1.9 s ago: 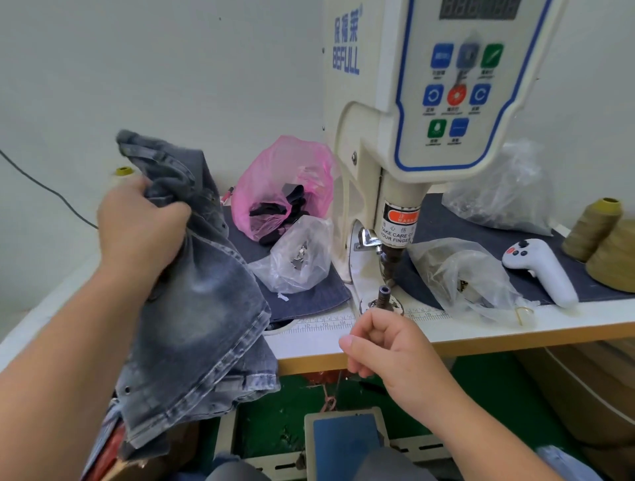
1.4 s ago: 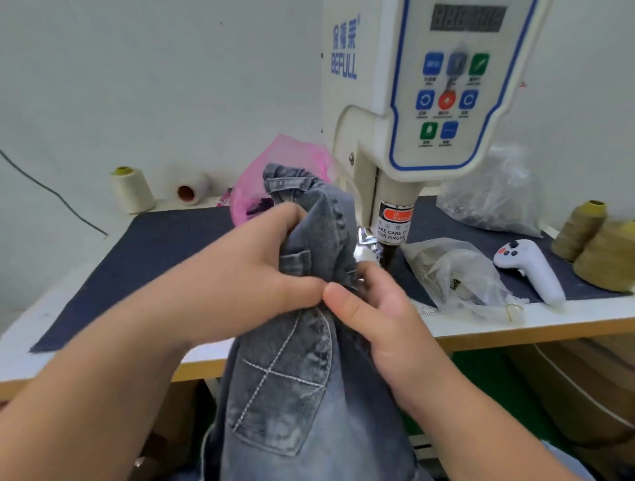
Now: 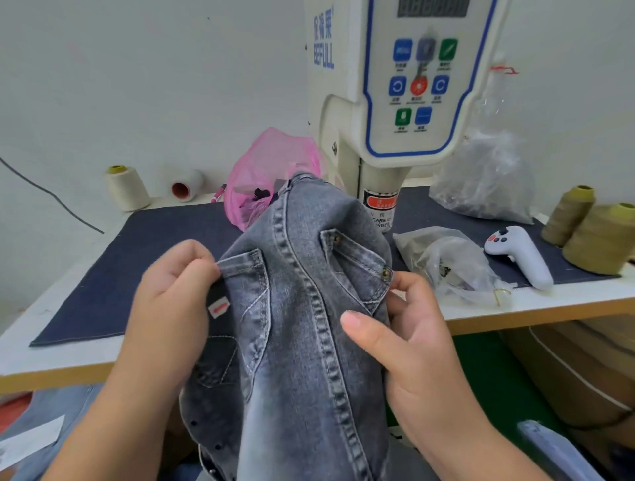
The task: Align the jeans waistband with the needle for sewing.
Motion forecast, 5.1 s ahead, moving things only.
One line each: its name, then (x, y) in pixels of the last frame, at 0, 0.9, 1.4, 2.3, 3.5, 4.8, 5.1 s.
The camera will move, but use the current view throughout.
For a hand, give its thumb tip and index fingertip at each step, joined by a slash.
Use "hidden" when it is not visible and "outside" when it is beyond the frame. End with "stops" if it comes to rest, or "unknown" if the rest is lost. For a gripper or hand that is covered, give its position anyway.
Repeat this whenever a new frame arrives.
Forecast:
gray-blue denim jeans: (298, 337) (370, 353) (379, 369) (372, 382) (406, 376) (370, 364) (378, 359)
left hand: (215, 271)/(211, 287) (350, 311)/(343, 300) (366, 344)/(365, 291) (386, 298)/(375, 321) (363, 303)/(367, 292) (359, 252)/(348, 247) (360, 254)/(351, 251)
right hand: (346, 327)/(366, 281) (401, 307)/(409, 269) (416, 342)/(418, 259) (399, 312)/(394, 290) (427, 312)/(413, 317) (373, 292)/(409, 303) (388, 290)/(399, 299)

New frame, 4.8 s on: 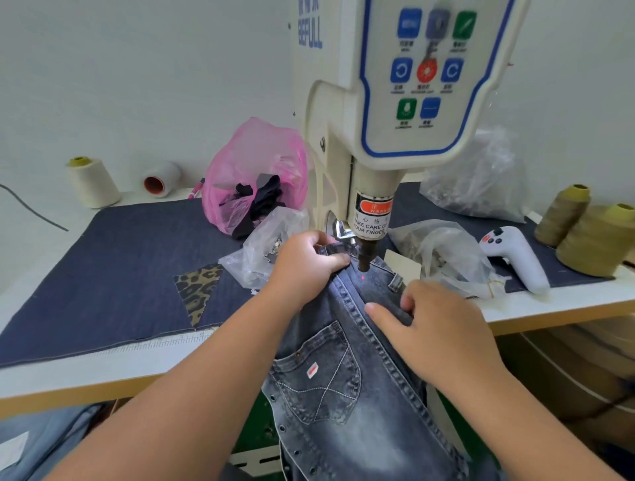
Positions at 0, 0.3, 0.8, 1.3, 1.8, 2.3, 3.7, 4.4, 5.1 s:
gray-blue denim jeans: (362, 382) (370, 375) (384, 373) (380, 371) (382, 374) (383, 375) (382, 367) (383, 370) (382, 373)
left hand: (349, 256)/(337, 252) (350, 258)/(340, 254) (353, 287)/(324, 306) (319, 266)/(312, 282) (339, 272)/(339, 287) (338, 274)/(340, 290) (340, 274)/(339, 293) stops
right hand: (365, 303)/(404, 315) (381, 299)/(392, 309) (392, 257)/(390, 261) (397, 248)/(393, 256) (409, 261)/(399, 243) (406, 263)/(398, 244) (408, 261)/(400, 253) stops

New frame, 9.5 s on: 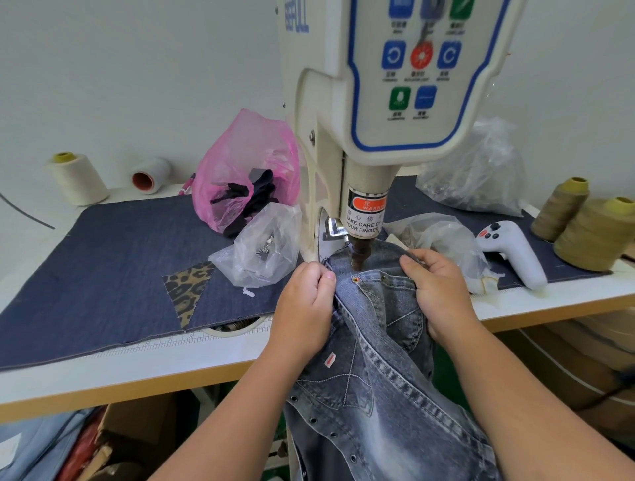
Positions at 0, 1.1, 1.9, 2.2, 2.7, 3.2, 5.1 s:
gray-blue denim jeans: (379, 373) (378, 403) (348, 396) (314, 401) (328, 402) (311, 414) (118, 294)
left hand: (329, 270)/(328, 293) (348, 354)/(336, 377) (317, 342)/(321, 327) (327, 313)/(335, 307) (297, 323)/(309, 333) (262, 330)/(261, 337) (123, 199)/(115, 189)
right hand: (401, 258)/(394, 255) (397, 359)/(395, 331) (445, 280)/(450, 264) (305, 445)/(367, 289) (364, 362)/(350, 330) (362, 342)/(338, 310) (388, 291)/(385, 284)

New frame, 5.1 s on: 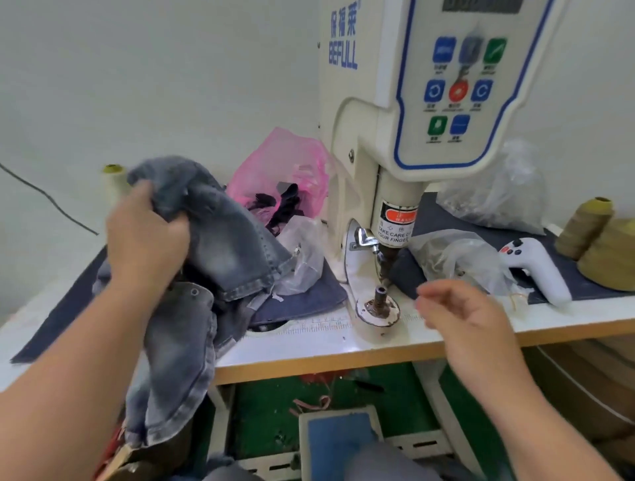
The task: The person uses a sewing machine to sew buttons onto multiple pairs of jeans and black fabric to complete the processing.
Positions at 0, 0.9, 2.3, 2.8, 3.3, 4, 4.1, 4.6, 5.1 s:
left hand: (173, 206)/(167, 197) (294, 260)/(297, 257) (296, 236)/(296, 241) (350, 265)/(355, 255) (382, 283)/(387, 260) (376, 280)/(376, 263) (375, 279)/(374, 262) (381, 281)/(380, 268) (379, 283)/(381, 273)
right hand: (414, 298)/(411, 291) (459, 275)/(456, 286) (459, 273)/(453, 281) stops

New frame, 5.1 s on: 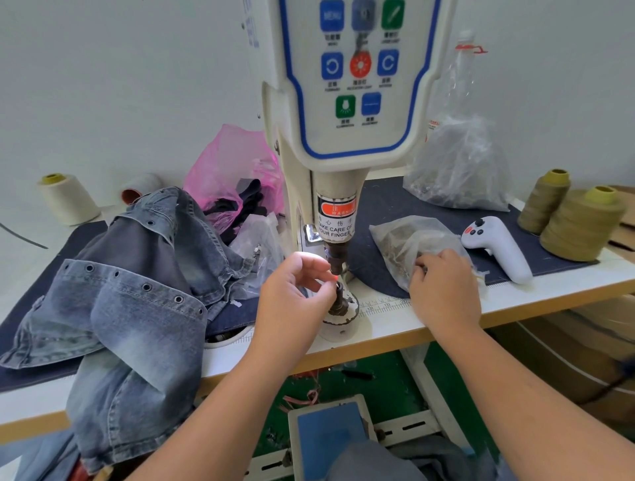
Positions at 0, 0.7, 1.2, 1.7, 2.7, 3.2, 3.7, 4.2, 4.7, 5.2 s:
left hand: (333, 280)/(333, 270) (331, 282)/(328, 266) (331, 283)/(329, 267) (326, 283)/(342, 281) (334, 282)/(345, 274) (328, 282)/(338, 275) (273, 294)/(284, 282) (272, 293)/(278, 284) (276, 296)/(284, 291) (278, 298)/(286, 295)

